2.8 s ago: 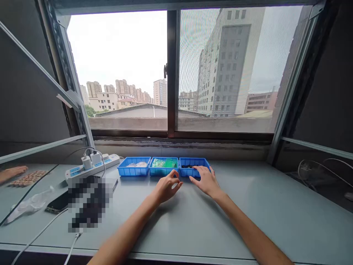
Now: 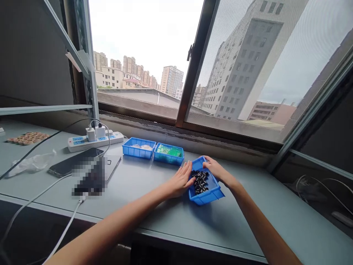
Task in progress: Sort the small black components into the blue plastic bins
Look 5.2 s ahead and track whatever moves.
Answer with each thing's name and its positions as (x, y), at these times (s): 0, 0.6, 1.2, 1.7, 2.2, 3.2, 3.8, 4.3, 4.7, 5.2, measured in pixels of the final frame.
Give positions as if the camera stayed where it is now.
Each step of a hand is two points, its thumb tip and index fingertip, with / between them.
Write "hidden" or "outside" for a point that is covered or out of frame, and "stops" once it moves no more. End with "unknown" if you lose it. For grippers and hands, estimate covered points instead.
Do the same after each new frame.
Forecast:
blue plastic bin: (205, 183) (205, 187) (201, 187) (197, 187) (201, 185) (205, 171) (213, 169) (203, 169) (209, 165) (212, 169)
pile of small black components: (200, 182) (198, 185) hidden hidden hidden (193, 193) (193, 198) (194, 197) (194, 196) (193, 194)
left hand: (195, 179)/(193, 164) (203, 194)/(197, 171) (199, 186)/(200, 174) (200, 188)/(198, 174) (196, 189)/(196, 176) (201, 185)/(199, 173) (202, 185)/(203, 174) (188, 188)/(203, 187) (189, 183)/(199, 173) (191, 179)/(196, 173)
right hand: (202, 165)/(197, 159) (196, 166)/(195, 159) (193, 165)/(192, 160) (188, 163)/(189, 160) (190, 162)/(191, 159) (196, 154)/(195, 147) (204, 155)/(202, 146) (191, 154)/(190, 146) (201, 153)/(199, 143) (208, 156)/(206, 155)

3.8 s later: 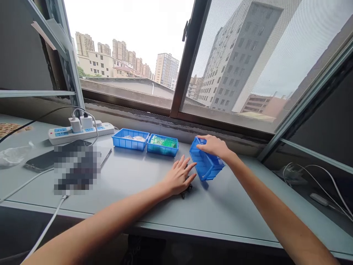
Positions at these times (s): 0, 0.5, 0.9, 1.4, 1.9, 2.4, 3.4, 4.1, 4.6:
blue plastic bin: (206, 160) (197, 159) (203, 156) (206, 159) (199, 154) (196, 150) (202, 152) stops
pile of small black components: (186, 188) (188, 187) (187, 187) (186, 185) (186, 186) (187, 184) (183, 177) (182, 175) (185, 170)
left hand: (196, 175)/(197, 165) (181, 179)/(197, 177) (183, 173)/(193, 164) (185, 170)/(190, 163) (188, 171)/(190, 165) (188, 171)/(190, 166) (166, 154)/(170, 154) (170, 150)/(171, 148) (170, 159)/(170, 157)
right hand: (198, 146)/(196, 137) (185, 145)/(184, 137) (195, 144)/(193, 134) (202, 147)/(200, 146) (191, 143)/(187, 143) (186, 141)/(181, 140) (176, 148)/(173, 144) (173, 176)/(175, 178) (177, 169)/(177, 170)

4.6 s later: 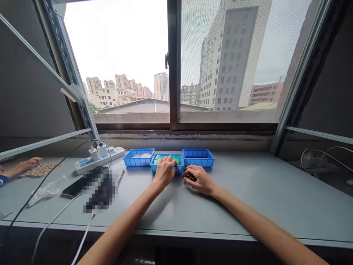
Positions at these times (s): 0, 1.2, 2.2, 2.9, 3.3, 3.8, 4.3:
blue plastic bin: (167, 164) (184, 168) (181, 162) (181, 145) (178, 147) (170, 155) (171, 157)
bunch of green plastic bags: (167, 160) (183, 168) (173, 179) (177, 180) stops
left hand: (177, 169)/(176, 167) (181, 167)/(181, 162) (163, 161)/(167, 166) (171, 159)/(170, 149) (174, 153)/(177, 152) (168, 157)/(175, 157) (171, 159)/(176, 159)
right hand: (185, 177)/(185, 178) (190, 166)/(196, 157) (182, 181)/(185, 165) (187, 148)/(193, 138) (192, 147)/(192, 145) (195, 157)/(198, 159) (196, 158)/(197, 159)

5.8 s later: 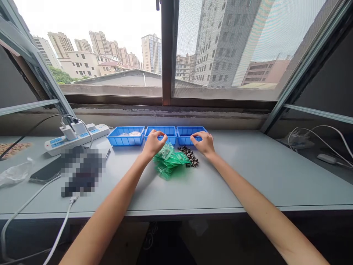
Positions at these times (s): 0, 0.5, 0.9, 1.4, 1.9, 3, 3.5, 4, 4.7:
blue plastic bin: (126, 136) (126, 136) (126, 136) (126, 136) (126, 136) (125, 138) (124, 132) (153, 144) (137, 160)
bunch of clear packets: (130, 134) (130, 134) (130, 134) (130, 134) (130, 134) hidden (126, 132) (155, 147) hidden
left hand: (166, 135)/(166, 137) (165, 136)/(166, 137) (165, 135)/(166, 137) (168, 134)/(166, 140) (172, 144)/(171, 148) (143, 137)/(140, 140) (138, 132)/(138, 133) (166, 162)/(168, 160) (137, 164)/(144, 166)
right hand: (191, 136)/(190, 138) (191, 136)/(190, 138) (192, 136)/(190, 138) (183, 141)/(183, 140) (175, 157)/(180, 156) (178, 149)/(177, 149) (175, 148)/(173, 148) (166, 144)/(165, 142) (138, 168)/(140, 149)

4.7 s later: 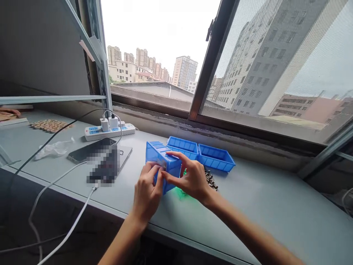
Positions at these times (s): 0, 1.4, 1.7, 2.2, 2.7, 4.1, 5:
blue plastic bin: (163, 166) (183, 148) (188, 144) (184, 122) (156, 123) (154, 139) (153, 138)
left hand: (162, 170)/(165, 173) (172, 170)/(174, 160) (185, 162)/(200, 160) (180, 137)/(195, 137) (156, 133)/(167, 132) (160, 136)/(164, 138) (192, 160)/(194, 163)
right hand: (162, 174)/(166, 155) (197, 145)/(195, 140) (214, 135)/(204, 136) (220, 144)/(215, 142) (233, 152)/(229, 151) (223, 157)/(223, 157) (207, 169)/(204, 169)

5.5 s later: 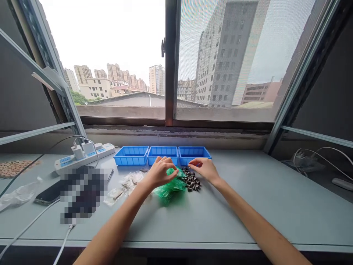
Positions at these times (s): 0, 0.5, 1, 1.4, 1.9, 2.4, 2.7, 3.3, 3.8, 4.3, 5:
small black component: (189, 166) (181, 165) (179, 162) (189, 158) hidden hidden hidden hidden hidden hidden hidden
left hand: (178, 171)/(176, 174) (181, 167)/(178, 166) (179, 165)/(180, 164) (176, 165)/(174, 166) (174, 165)/(173, 167) (176, 164)/(175, 166) (176, 164)/(176, 165) (178, 164)/(174, 169) (188, 167)/(184, 170) (187, 169)/(186, 171) (185, 170)/(185, 171)
right hand: (188, 165)/(188, 166) (179, 165)/(178, 162) (179, 166)/(177, 160) (188, 155)/(185, 157) (194, 154)/(195, 155) (196, 153)/(197, 152) (188, 164)/(188, 162) (195, 187)/(192, 172) (191, 184)/(187, 175) (189, 175)/(189, 173) (188, 168)/(192, 171)

